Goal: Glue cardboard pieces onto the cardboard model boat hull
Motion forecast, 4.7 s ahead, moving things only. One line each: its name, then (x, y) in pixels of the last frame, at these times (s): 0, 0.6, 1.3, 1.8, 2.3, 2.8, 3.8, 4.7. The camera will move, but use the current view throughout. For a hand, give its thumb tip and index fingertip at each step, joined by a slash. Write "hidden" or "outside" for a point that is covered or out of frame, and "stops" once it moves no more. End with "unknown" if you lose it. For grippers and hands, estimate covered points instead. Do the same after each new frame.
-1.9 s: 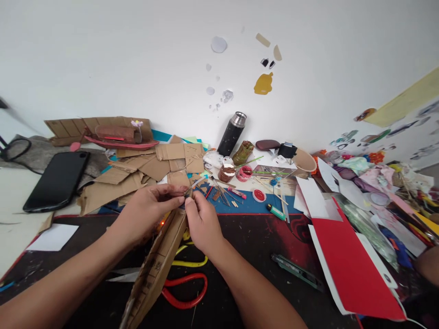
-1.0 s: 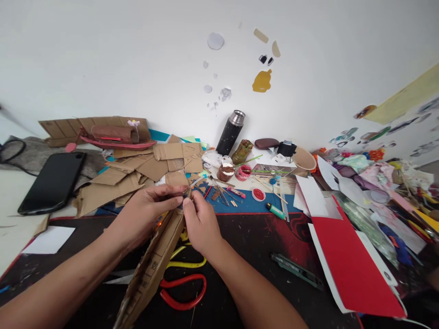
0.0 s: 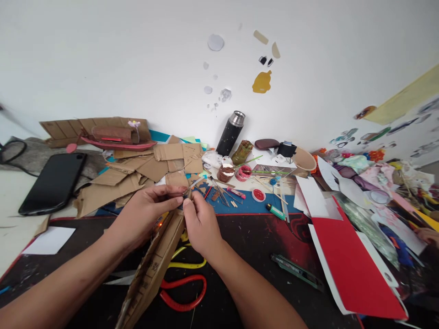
brown cardboard boat hull: (154, 260) (153, 260) (153, 261) (152, 262) (152, 262) (154, 261) (182, 261) (165, 244)
left hand: (189, 198)/(186, 192) (190, 199)/(188, 191) (191, 200)/(188, 190) (190, 199)/(186, 192) (190, 199)/(187, 192) (185, 195)/(184, 192) (187, 191)/(190, 192) (159, 164)/(159, 167)

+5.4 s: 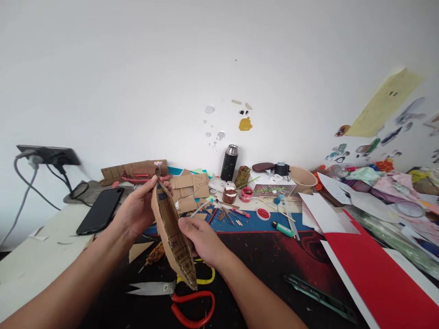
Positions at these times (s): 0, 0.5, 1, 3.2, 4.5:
brown cardboard boat hull: (174, 232) (167, 231) (177, 218) (184, 216) (186, 215)
left hand: (159, 175)/(160, 179) (154, 173)/(169, 175) (185, 192)/(187, 192) (189, 214)/(184, 209) unknown
right hand: (178, 218)/(179, 235) (170, 225)/(172, 239) (173, 219)/(180, 228) (187, 207)/(186, 219) (190, 206)/(189, 222)

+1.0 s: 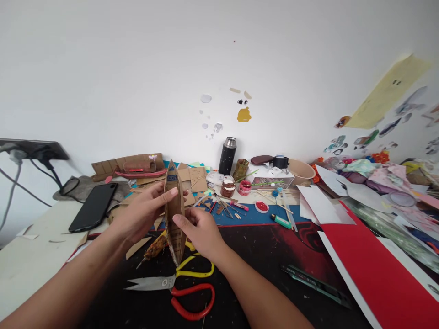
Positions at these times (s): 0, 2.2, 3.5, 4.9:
brown cardboard boat hull: (174, 214) (182, 212) (184, 211) (171, 204)
left hand: (182, 187)/(184, 186) (187, 210)/(182, 204) unknown
right hand: (171, 215)/(178, 223) (184, 202)/(184, 214) (188, 201)/(187, 217) (181, 208)/(182, 213)

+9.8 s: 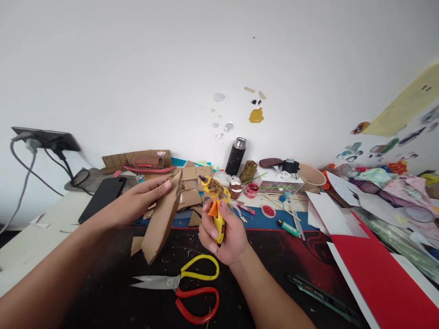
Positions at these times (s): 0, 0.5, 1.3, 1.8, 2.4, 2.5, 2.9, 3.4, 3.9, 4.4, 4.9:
brown cardboard boat hull: (161, 218) (163, 220) (159, 222) (159, 221) (160, 219) (160, 218) (157, 212) (156, 210) stops
yellow hot glue gun: (216, 193) (213, 197) (199, 207) (189, 219) (203, 205) (207, 201) (208, 204) stops
right hand: (221, 197)/(204, 212) (217, 202)/(199, 218) (209, 208)/(184, 232) (195, 222)/(170, 241) (202, 206)/(186, 224) (206, 203)/(191, 219) (202, 207)/(202, 234) (201, 207)/(202, 233) (201, 207)/(207, 238) (199, 208)/(207, 236) (201, 209)/(211, 233)

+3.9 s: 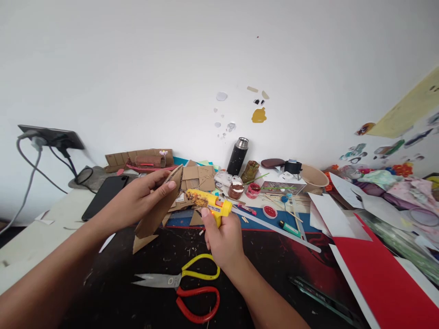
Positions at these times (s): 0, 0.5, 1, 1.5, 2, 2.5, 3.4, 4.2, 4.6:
left hand: (178, 182)/(181, 178) (178, 181)/(178, 181) (177, 182)/(179, 177) (177, 183)/(177, 178) (174, 179)/(169, 185) (174, 179)/(172, 183) (176, 181)/(178, 181) (177, 183)/(182, 174) (177, 185)/(179, 182)
right hand: (203, 207)/(208, 237) (201, 207)/(209, 236) (202, 208)/(212, 232) (202, 207)/(208, 233) (212, 200)/(194, 211) (223, 194)/(197, 220) (209, 203)/(204, 224) (207, 205)/(205, 228) (205, 205)/(206, 229)

